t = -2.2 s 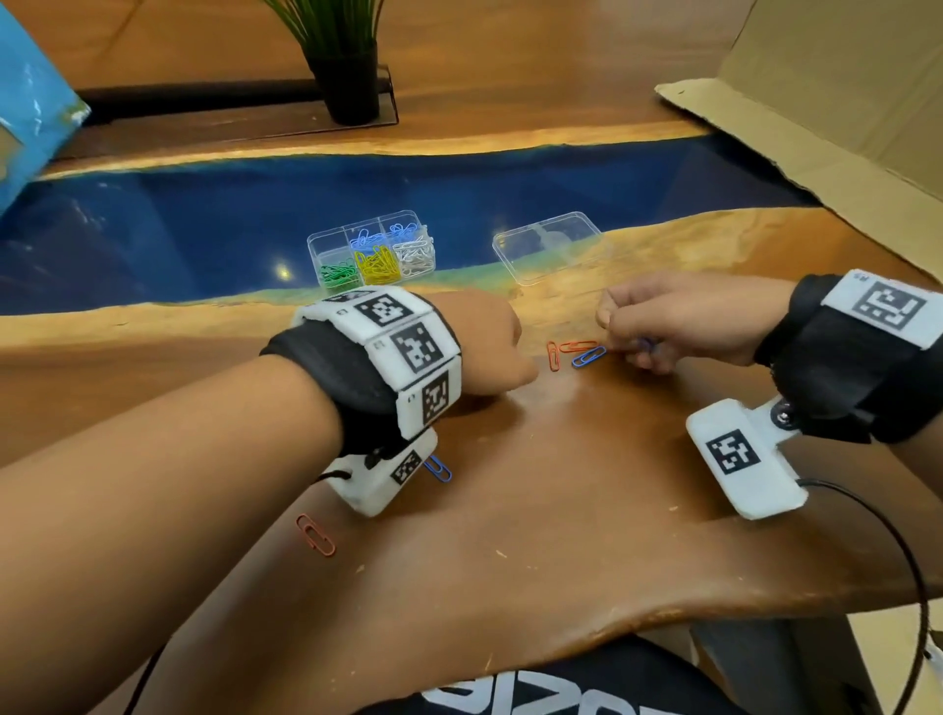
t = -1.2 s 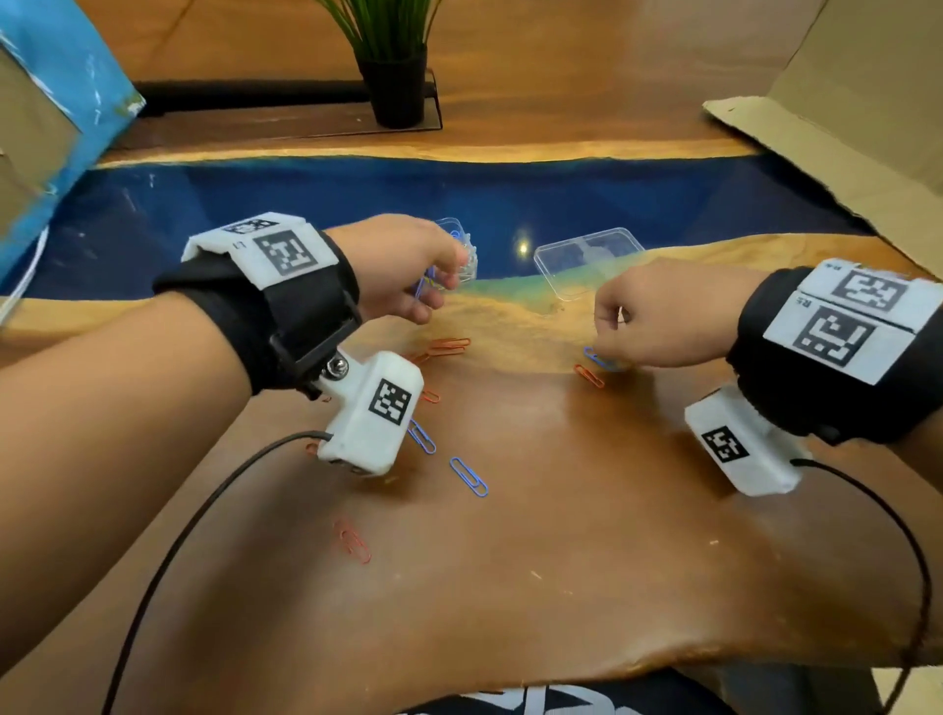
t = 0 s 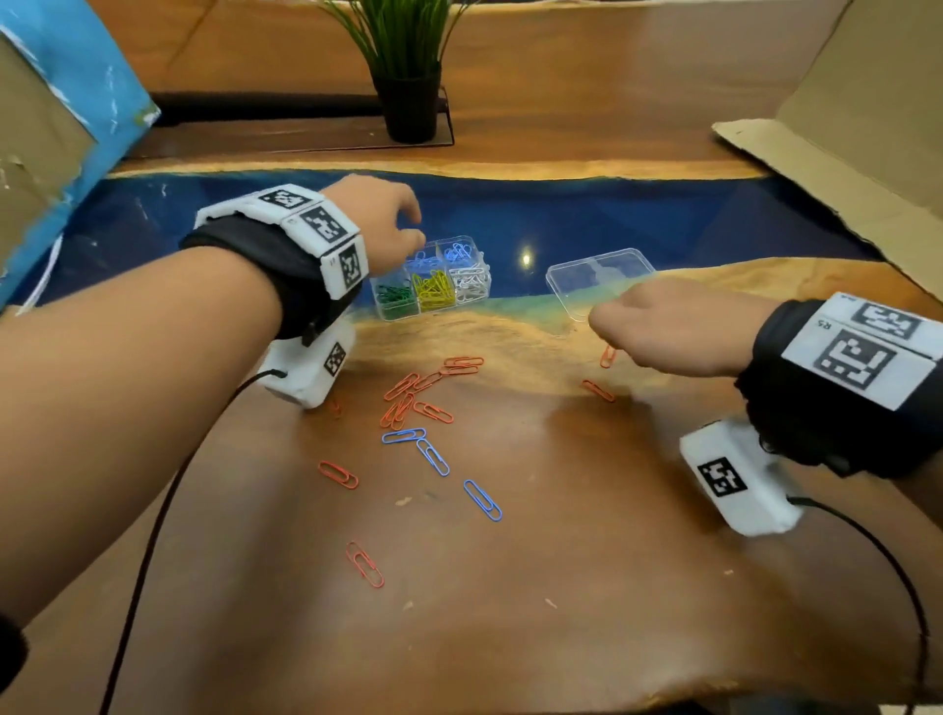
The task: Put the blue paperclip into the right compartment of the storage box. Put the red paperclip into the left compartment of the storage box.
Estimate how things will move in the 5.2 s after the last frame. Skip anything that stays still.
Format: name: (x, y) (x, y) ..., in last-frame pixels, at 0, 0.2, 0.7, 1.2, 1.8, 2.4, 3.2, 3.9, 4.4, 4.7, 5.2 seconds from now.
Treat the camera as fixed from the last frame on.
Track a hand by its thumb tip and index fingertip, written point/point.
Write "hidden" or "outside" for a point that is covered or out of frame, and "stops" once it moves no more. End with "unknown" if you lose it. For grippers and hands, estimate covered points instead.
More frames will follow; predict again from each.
left hand: (428, 232)/(417, 217) (411, 289)/(360, 238) (378, 345)/(348, 278) (354, 358)/(334, 341) (414, 404)/(400, 389) (415, 425)/(402, 424) (441, 442)/(441, 439) (415, 318)/(400, 309) (433, 250)/(447, 241) (424, 256)/(434, 248) (409, 252)/(446, 238)
right hand: (598, 311)/(628, 355) (516, 290)/(539, 326) (413, 229)/(410, 225) (453, 246)/(427, 251) (455, 379)/(446, 370) (484, 501)/(498, 491) (470, 305)/(457, 318) (433, 234)/(408, 237) (521, 271)/(507, 275) (517, 289)/(502, 296) (548, 310)/(532, 315)

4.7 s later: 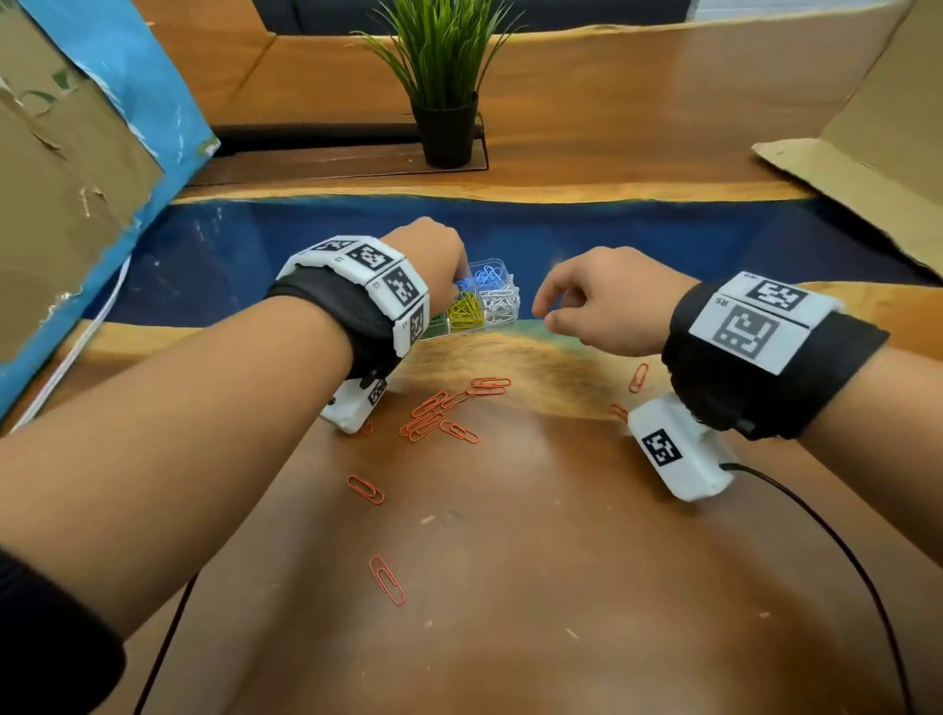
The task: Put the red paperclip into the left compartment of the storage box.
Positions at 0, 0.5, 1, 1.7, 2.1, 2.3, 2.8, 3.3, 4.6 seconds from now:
red paperclip: (489, 382) (489, 382) (489, 382) (489, 382) (489, 382) (485, 381) (453, 362) hidden hidden
left hand: (454, 277)/(464, 269) (440, 273)/(476, 260) (475, 369)/(471, 361) (484, 366)/(478, 378) (475, 378)/(471, 370) (474, 366)/(475, 377) (434, 363)/(462, 352) (435, 396)/(408, 386) (408, 253)/(412, 260)
right hand: (544, 312)/(528, 318) (574, 333)/(558, 337) (640, 374)/(607, 376) (626, 391)/(623, 407) (604, 413)/(625, 417) (602, 409)/(621, 416) (509, 360)/(491, 377) (463, 391)/(476, 386) (406, 264)/(407, 261)

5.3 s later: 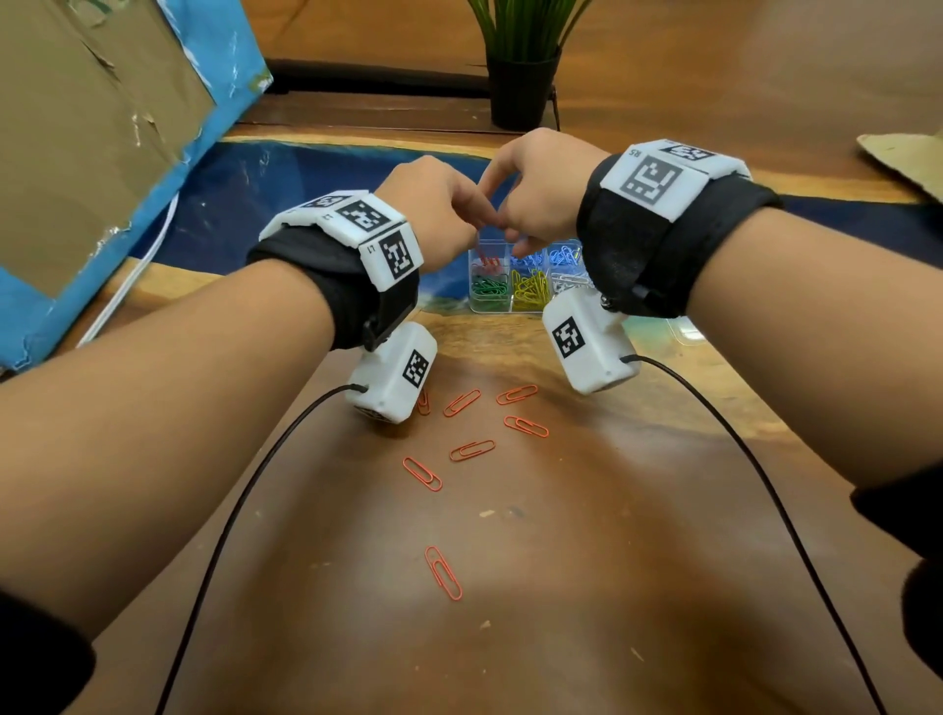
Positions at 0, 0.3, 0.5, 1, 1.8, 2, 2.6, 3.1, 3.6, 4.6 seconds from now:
red paperclip: (526, 426) (526, 426) (526, 426) (526, 426) (526, 426) (526, 426) (526, 426) (515, 427) (499, 414) hidden
red paperclip: (461, 402) (461, 402) (461, 402) (461, 402) (470, 396) (471, 397) (446, 328) hidden hidden hidden
left hand: (471, 227)/(502, 214) (433, 269)/(475, 237) (432, 275)/(481, 226) (430, 283)/(485, 239) (478, 401)/(444, 379) (481, 416)/(446, 388) (439, 348)/(432, 338) (433, 380)/(437, 372) (424, 385)/(407, 391) (433, 462)/(411, 469)
right hand: (500, 211)/(472, 207) (521, 234)/(491, 244) (528, 262)/(494, 274) (529, 325)/(504, 326) (525, 385)/(515, 390) (518, 388)/(508, 389) (519, 388)/(491, 386) (512, 430)/(516, 421) (502, 428)/(513, 423) (458, 457)/(476, 459)

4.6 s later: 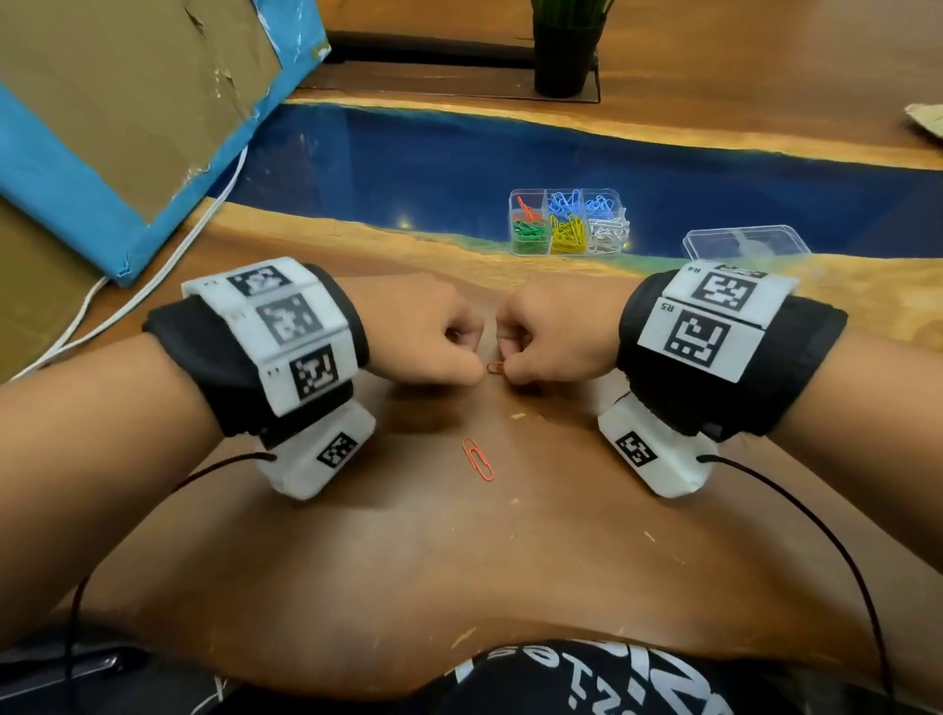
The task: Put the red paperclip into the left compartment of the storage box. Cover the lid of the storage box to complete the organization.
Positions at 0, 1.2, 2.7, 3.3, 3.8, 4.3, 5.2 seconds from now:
red paperclip: (495, 367) (579, 390) (579, 390) hidden hidden hidden hidden
left hand: (471, 368)/(453, 368) (503, 428)/(500, 423) (523, 169)/(538, 183) (528, 161)/(550, 169) (498, 257)/(493, 193) (509, 256)/(499, 187) (519, 262)/(514, 186)
right hand: (493, 369)/(510, 371) (563, 336)/(546, 332) (596, 340)/(597, 350) (569, 373)/(596, 376) (553, 185)/(545, 186) (522, 183)/(496, 171) (770, 309)/(707, 234)

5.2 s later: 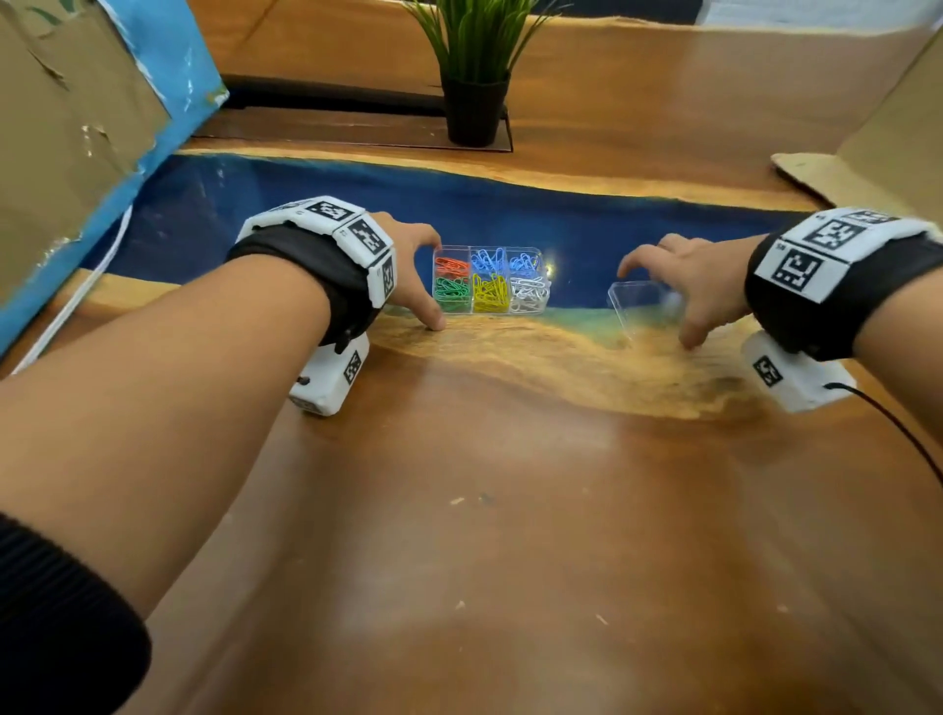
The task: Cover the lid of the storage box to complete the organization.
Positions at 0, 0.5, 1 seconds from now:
clear plastic lid: (648, 310) (498, 262) (477, 270)
right hand: (685, 355)/(623, 283) (508, 298)/(470, 230) (484, 305)/(456, 242)

